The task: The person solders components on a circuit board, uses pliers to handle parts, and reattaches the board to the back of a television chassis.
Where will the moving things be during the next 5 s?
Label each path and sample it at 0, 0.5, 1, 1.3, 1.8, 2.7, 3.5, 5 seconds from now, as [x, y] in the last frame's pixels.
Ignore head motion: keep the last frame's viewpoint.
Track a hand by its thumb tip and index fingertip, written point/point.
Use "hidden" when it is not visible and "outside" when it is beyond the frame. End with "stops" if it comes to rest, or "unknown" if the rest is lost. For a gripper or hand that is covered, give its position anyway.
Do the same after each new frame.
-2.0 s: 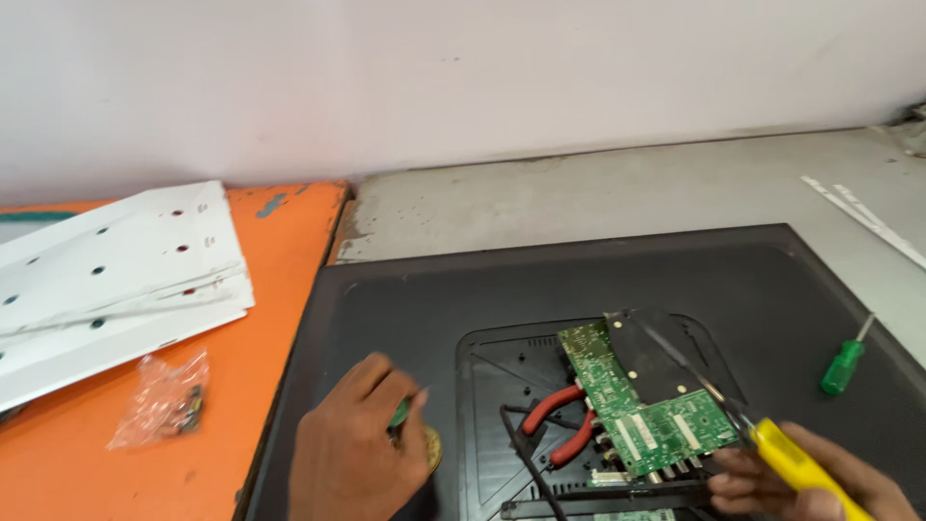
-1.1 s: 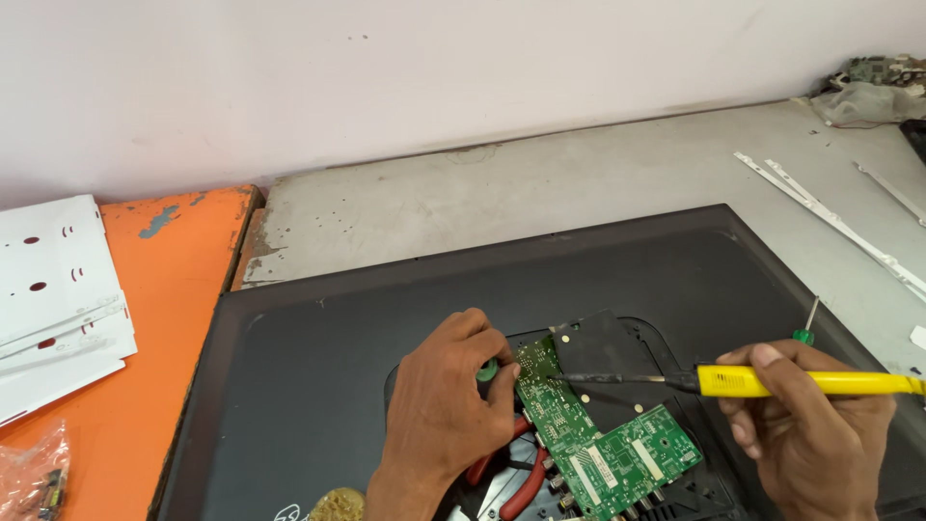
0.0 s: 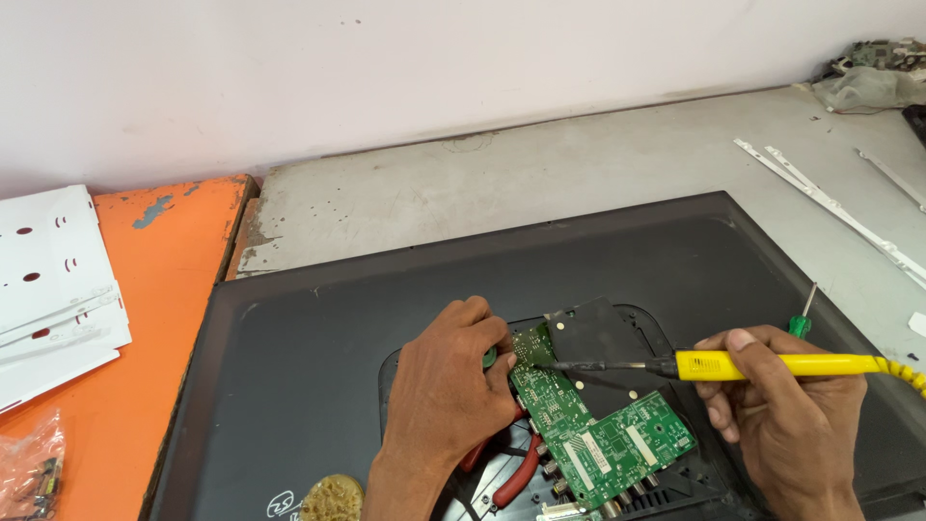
yellow soldering iron: [709, 365] [708, 365] [708, 368] [707, 368] [714, 369] [710, 370] [703, 378] [698, 408]
right hand: [740, 336]/[708, 345] [742, 337]/[711, 345] [741, 338]/[709, 345] [740, 339]/[710, 345] [745, 341]/[715, 351] [741, 342]/[711, 350] [735, 347]/[706, 355] [743, 380]/[714, 385]

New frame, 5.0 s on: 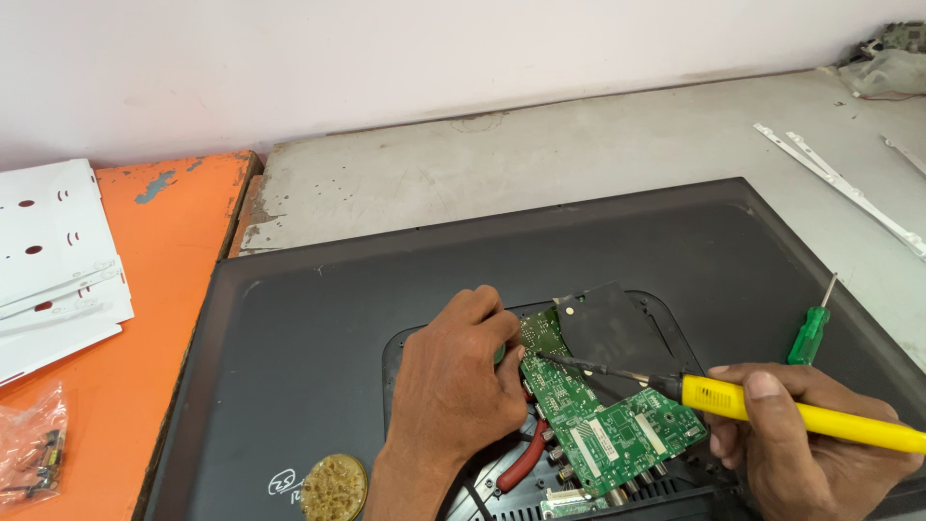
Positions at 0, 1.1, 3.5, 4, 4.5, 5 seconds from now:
yellow soldering iron: [716, 397] [718, 401] outside hidden hidden hidden
green solder wire spool: [499, 353] [500, 352] hidden hidden [404, 342] [404, 342]
dark metal cutting pliers: hidden hidden outside outside outside [793, 346]
right hand: [765, 369]/[732, 373] [764, 374]/[735, 378] outside unknown

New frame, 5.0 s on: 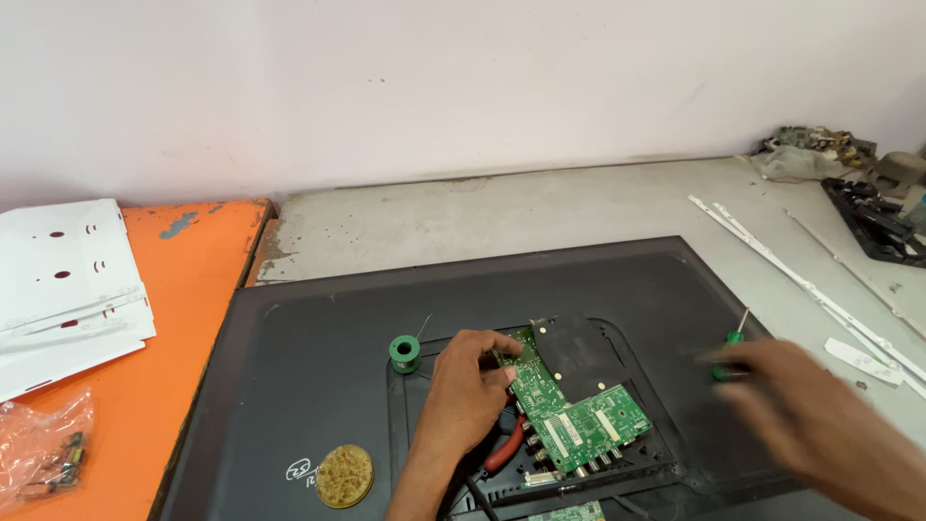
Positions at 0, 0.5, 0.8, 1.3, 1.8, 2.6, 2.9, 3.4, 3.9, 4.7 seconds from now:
dark metal cutting pliers: [719, 359] [553, 350] [552, 355] [551, 358] [550, 358] [550, 359] [550, 361] [547, 364] [549, 363] [591, 322]
right hand: [731, 396]/[727, 364] [559, 372]/[557, 333] [560, 375]/[554, 340] [557, 376]/[552, 345] [556, 376]/[553, 344] [557, 381]/[552, 347] [558, 380]/[559, 356] [553, 376]/[567, 359] [550, 374]/[572, 362] [598, 335]/[603, 321]

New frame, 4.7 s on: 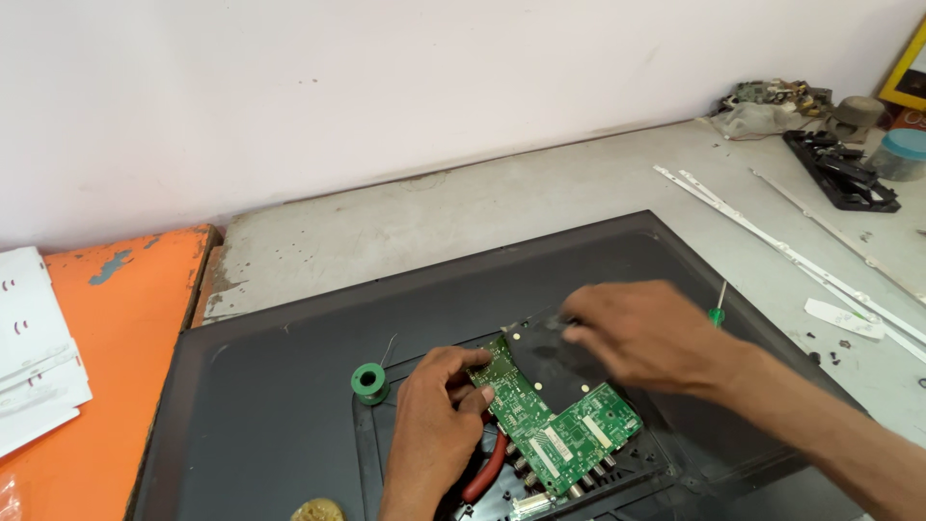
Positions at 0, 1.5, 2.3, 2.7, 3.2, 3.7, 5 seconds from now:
green circuit board with black shield: [550, 405] [541, 414] [540, 417] [539, 418] [543, 418] [552, 408] [576, 384]
dark metal cutting pliers: [561, 323] [526, 379] [517, 383] [515, 382] [516, 384] [678, 303] [893, 329]
left hand: [488, 393]/[490, 358] [492, 393]/[495, 369] [491, 399]/[496, 376] [490, 397]/[495, 375] [490, 397]/[493, 378] [487, 395]/[466, 345] [521, 386]/[493, 312]
right hand: [569, 337]/[574, 318] [540, 396]/[537, 359] [528, 398]/[528, 362] [530, 397]/[532, 363] [530, 397]/[535, 370] [695, 328]/[689, 305] [578, 359]/[612, 270]

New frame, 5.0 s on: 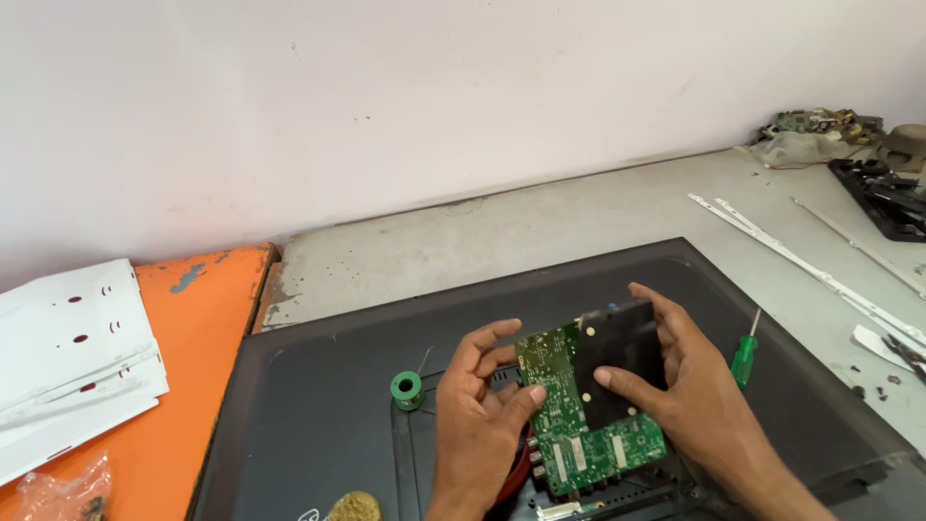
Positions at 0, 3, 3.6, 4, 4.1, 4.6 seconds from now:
yellow soldering iron: hidden hidden [429, 486] [468, 478] [587, 468] [742, 471]
green circuit board with black shield: [595, 394] [594, 393] [575, 375] [574, 377] [574, 404] [583, 406]
left hand: [543, 390]/[520, 322] [550, 389]/[538, 359] [547, 393]/[540, 367] [546, 400]/[539, 367] [537, 410]/[532, 374] [539, 407]/[535, 371]
right hand: [599, 372]/[634, 291] [679, 392]/[685, 377] [449, 482]/[463, 460] [507, 470]/[515, 444] [649, 461]/[650, 429] [788, 472]/[772, 462]

